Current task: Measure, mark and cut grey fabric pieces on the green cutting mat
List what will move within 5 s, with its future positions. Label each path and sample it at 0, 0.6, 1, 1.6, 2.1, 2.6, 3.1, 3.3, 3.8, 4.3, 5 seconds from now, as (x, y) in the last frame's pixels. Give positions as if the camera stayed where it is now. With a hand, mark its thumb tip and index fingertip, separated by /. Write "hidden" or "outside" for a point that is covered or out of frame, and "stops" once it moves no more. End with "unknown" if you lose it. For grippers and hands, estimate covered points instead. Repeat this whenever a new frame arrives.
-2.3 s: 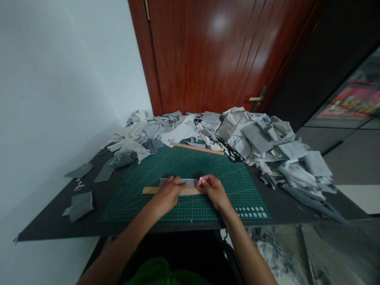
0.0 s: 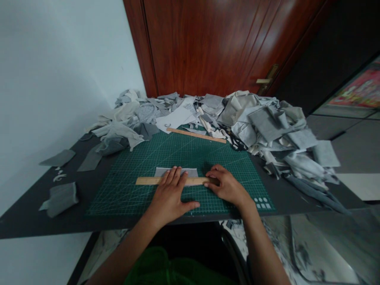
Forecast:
right hand: (207, 182)/(204, 179) (207, 183)/(205, 182) (207, 183)/(205, 181) (207, 183)/(204, 181) (207, 177)/(193, 172) (208, 174)/(198, 166) (200, 171)/(194, 174) (199, 173)/(196, 177) (202, 174)/(195, 178) (204, 175)/(195, 179) (205, 176)/(196, 180)

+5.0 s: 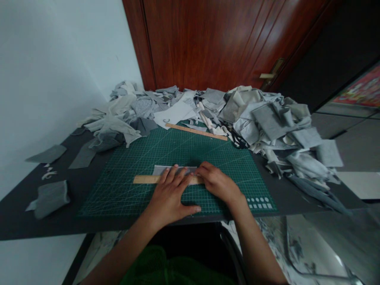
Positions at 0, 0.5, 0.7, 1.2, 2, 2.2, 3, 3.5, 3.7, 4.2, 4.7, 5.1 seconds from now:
pink tailor's chalk: hidden hidden hidden hidden hidden (215, 157) (123, 259) outside outside (155, 164) (168, 163) (168, 164)
right hand: (205, 175)/(195, 179) (205, 175)/(196, 179) (205, 175)/(195, 178) (205, 175)/(195, 178) (207, 167)/(198, 167) (214, 157)/(214, 157) (127, 275)/(121, 274) outside outside (154, 168)/(153, 168) (172, 165)/(167, 168) (168, 167)/(167, 165)

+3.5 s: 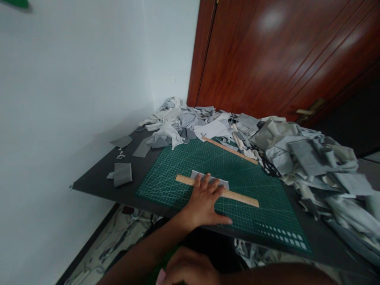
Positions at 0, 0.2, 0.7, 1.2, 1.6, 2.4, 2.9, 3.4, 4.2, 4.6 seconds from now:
pink tailor's chalk: (161, 276) (147, 263) (200, 167) (206, 169) (204, 170) (204, 168) (205, 166) (206, 165) (211, 165) (231, 175)
right hand: outside (151, 280)/(142, 284) (198, 169)/(198, 169) (209, 171)/(204, 172) (204, 172)/(203, 170) (202, 172)/(202, 169) (205, 171)/(203, 169) (208, 170)/(205, 168) (211, 168)/(211, 168) (228, 185)/(228, 178)

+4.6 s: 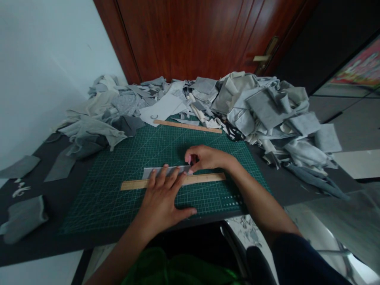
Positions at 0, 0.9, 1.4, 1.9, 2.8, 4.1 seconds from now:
right hand: (188, 174)/(188, 165) (191, 170)/(187, 167) (190, 170)/(187, 168) (190, 170)/(187, 167) (189, 165)/(188, 162) (193, 162)/(188, 167)

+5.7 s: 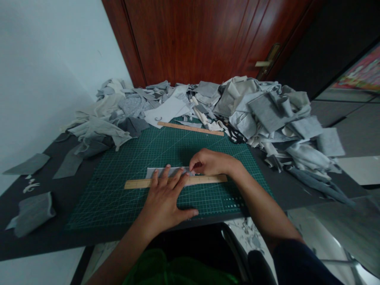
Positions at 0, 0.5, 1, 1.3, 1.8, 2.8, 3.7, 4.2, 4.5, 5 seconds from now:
pink tailor's chalk: (192, 170) (192, 170) (193, 172) (193, 172) (193, 171) (179, 162) (161, 167) (151, 169) stops
left hand: (196, 212)/(189, 174) (196, 212)/(189, 175) (196, 212)/(188, 174) (196, 212)/(189, 174) (196, 212)/(189, 174) (200, 218)/(188, 177) (192, 199)/(191, 179) (199, 219)/(188, 177) stops
right hand: (196, 171)/(189, 175) (195, 172)/(190, 176) (193, 174)/(189, 178) (194, 171)/(189, 177) (195, 170)/(190, 177) (180, 162)/(178, 163) unknown

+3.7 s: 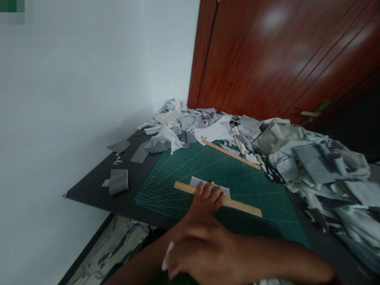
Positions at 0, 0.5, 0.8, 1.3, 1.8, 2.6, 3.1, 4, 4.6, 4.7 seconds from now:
pink tailor's chalk: (207, 176) (197, 176) stops
left hand: (226, 216)/(226, 197) (235, 238)/(227, 195) stops

